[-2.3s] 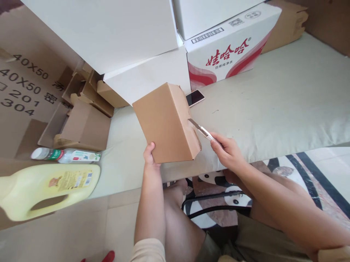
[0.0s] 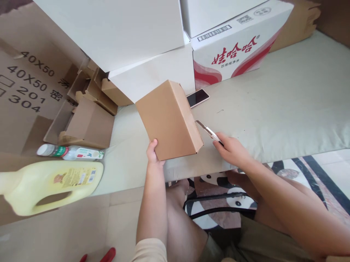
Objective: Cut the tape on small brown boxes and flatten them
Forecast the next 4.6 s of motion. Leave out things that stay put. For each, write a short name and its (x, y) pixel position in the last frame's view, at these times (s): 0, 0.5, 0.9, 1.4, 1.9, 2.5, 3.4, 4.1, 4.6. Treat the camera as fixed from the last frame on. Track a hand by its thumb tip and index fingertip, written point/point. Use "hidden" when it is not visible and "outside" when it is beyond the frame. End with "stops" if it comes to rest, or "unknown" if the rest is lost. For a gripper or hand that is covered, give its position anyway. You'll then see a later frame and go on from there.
small brown cardboard box: (170, 121) (169, 121) (169, 121) (169, 121) (169, 120) (176, 124) (176, 123) (181, 121) (185, 121)
white utility knife: (211, 132) (212, 134) (212, 139) (212, 139) (215, 130) (214, 128) (212, 129) (216, 127) (215, 126)
left hand: (155, 139)/(159, 134) (154, 139)/(159, 133) (154, 139)/(159, 133) (155, 138)/(158, 132) (155, 137)/(158, 133) (163, 138)/(158, 128) (157, 135)/(162, 130) (157, 136)/(162, 132) unknown
right hand: (215, 141)/(212, 141) (218, 141)/(216, 140) (217, 142)/(215, 141) (217, 142)/(215, 141) (218, 137)/(216, 136) (212, 138)/(215, 143) (210, 141)/(203, 136) (212, 138)/(208, 137) (214, 136)/(214, 138)

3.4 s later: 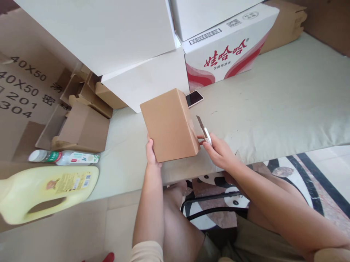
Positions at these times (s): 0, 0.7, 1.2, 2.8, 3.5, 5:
small brown cardboard box: (170, 126) (175, 124) (179, 123) (192, 111) (191, 115) (193, 146)
white utility knife: (205, 131) (209, 129) (209, 128) (194, 146) (194, 146) hidden
right hand: (204, 143)/(198, 138) (205, 140)/(202, 139) (207, 138)/(208, 139) (213, 129)/(222, 116) (208, 134)/(224, 112) (222, 127)/(217, 112)

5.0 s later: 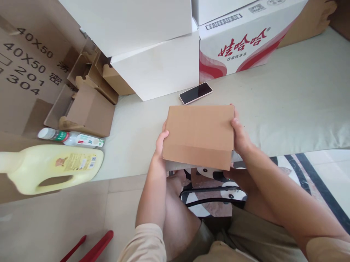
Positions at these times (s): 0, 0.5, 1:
small brown cardboard box: (199, 136) (191, 124) (190, 125)
left hand: (168, 131)/(172, 122) (161, 129)/(168, 125) (160, 129)/(168, 124)
right hand: (231, 119)/(226, 104) (220, 126)/(215, 109) unknown

